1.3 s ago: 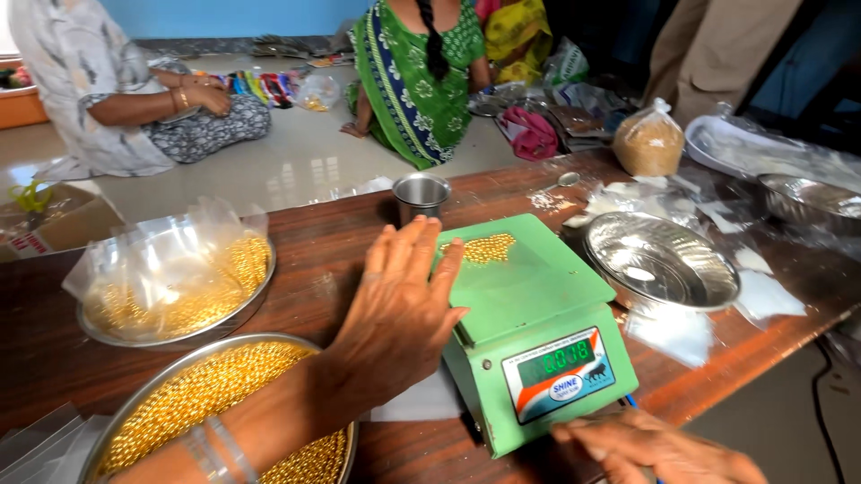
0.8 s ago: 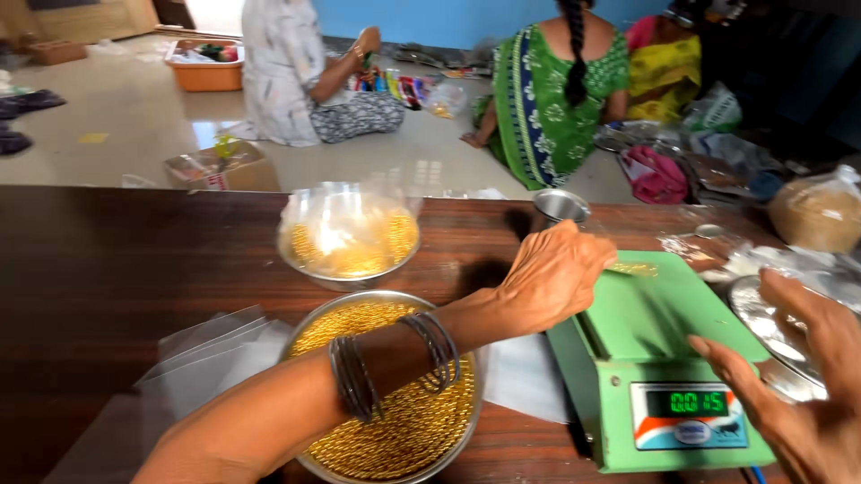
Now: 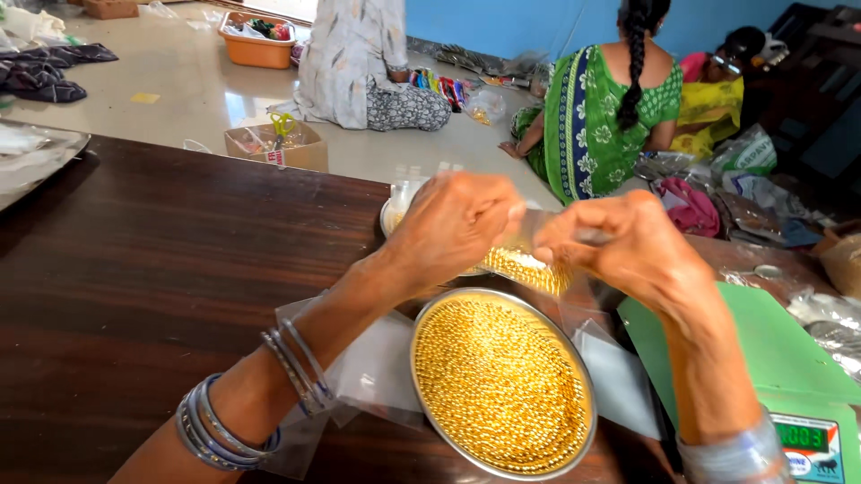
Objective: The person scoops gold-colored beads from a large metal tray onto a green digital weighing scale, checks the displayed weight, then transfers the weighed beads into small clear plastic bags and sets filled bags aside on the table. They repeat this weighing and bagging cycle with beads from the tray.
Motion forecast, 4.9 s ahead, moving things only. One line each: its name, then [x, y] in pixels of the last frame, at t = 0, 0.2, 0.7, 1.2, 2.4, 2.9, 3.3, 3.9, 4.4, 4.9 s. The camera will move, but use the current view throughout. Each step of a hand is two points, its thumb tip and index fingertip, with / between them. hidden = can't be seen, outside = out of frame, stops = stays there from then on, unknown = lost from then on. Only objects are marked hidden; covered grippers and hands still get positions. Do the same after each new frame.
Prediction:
small clear bag of gold beads: [527, 261] [490, 244] [468, 241] [472, 243] [460, 247] hidden hidden hidden hidden hidden
empty clear plastic bag: [619, 379] [619, 379] [619, 379] [619, 379] [619, 379] [619, 379] [619, 379] [619, 379] [605, 369] [658, 352]
left hand: [513, 209]/[503, 218] [473, 238]/[455, 224] [448, 249]/[443, 235] [439, 242]/[443, 236] [443, 154]/[418, 179] [485, 162]/[463, 190] [488, 347]/[458, 344] [486, 380]/[489, 378] [493, 409]/[492, 399] [594, 402]/[564, 321]
right hand: [544, 252]/[542, 241] [514, 220]/[507, 231] [492, 237]/[489, 228] [504, 240]/[507, 222] [523, 246]/[514, 235] [534, 401]/[532, 365] [544, 428]/[547, 381] [615, 449]/[615, 392] [631, 434]/[607, 386] [689, 370]/[690, 362]

